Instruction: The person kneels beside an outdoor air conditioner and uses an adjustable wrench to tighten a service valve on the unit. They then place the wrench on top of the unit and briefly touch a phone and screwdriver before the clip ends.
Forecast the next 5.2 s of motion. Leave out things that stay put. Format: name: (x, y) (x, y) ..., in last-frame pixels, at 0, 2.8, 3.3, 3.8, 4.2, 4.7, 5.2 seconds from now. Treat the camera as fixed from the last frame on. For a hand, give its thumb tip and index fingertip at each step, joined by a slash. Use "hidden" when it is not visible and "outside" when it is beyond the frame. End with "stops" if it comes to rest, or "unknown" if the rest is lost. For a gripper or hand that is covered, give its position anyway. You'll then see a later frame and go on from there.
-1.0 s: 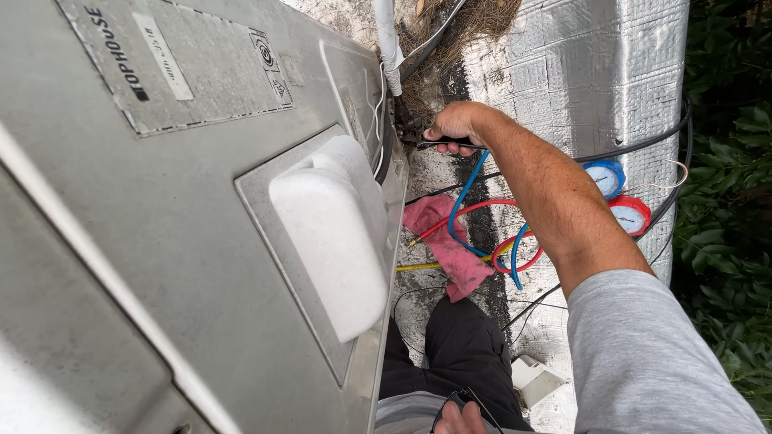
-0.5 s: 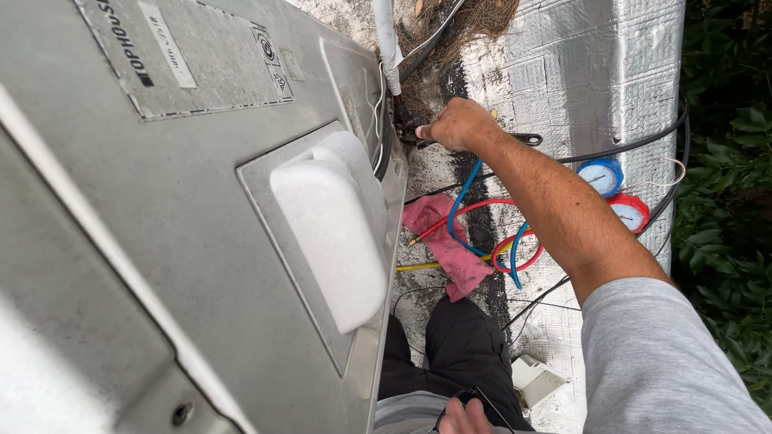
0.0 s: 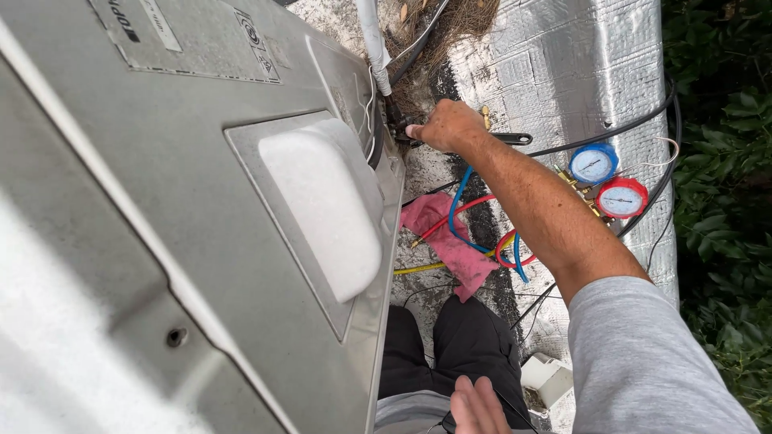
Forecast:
black adjustable wrench: (466, 136) (462, 125) (462, 126) (462, 122) (466, 126) (483, 153) (464, 248)
right hand: (402, 129)/(437, 141) (435, 143)/(442, 139) (434, 141)/(442, 137) (427, 139)/(449, 139) (434, 137)/(450, 142) (451, 156)/(465, 161) (463, 283)/(482, 248)

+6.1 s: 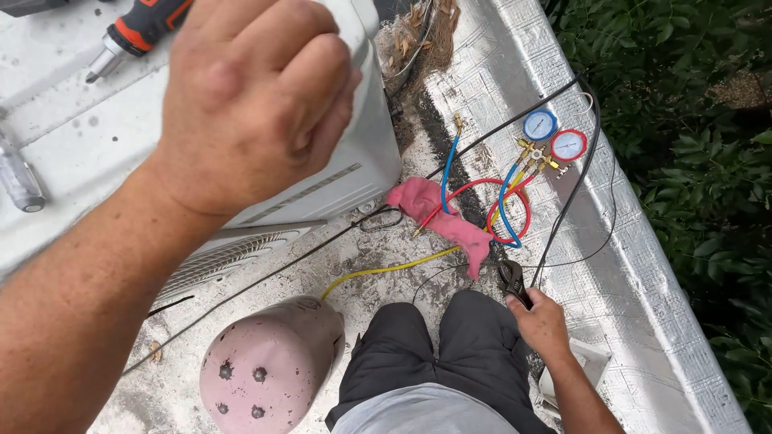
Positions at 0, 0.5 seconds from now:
left hand: (351, 50)/(307, 86) (32, 81)/outside
right hand: (509, 296)/(526, 289) (489, 296)/(504, 302)

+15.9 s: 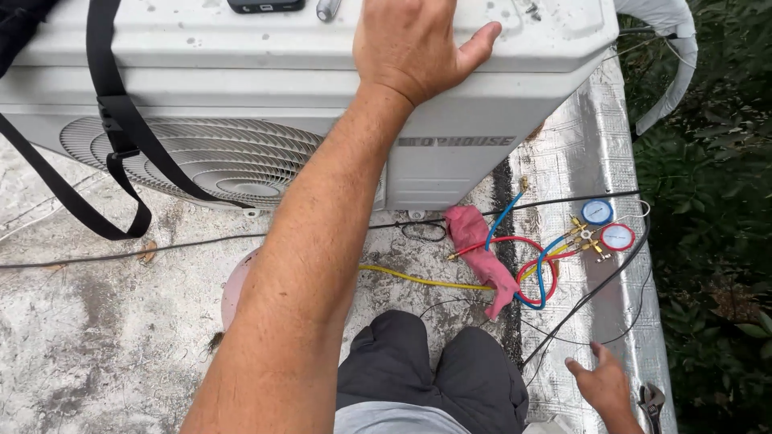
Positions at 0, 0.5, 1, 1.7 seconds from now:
right hand: (567, 357)/(593, 342) (516, 365)/(520, 361) (505, 363)/(494, 382) (483, 360)/(483, 354)

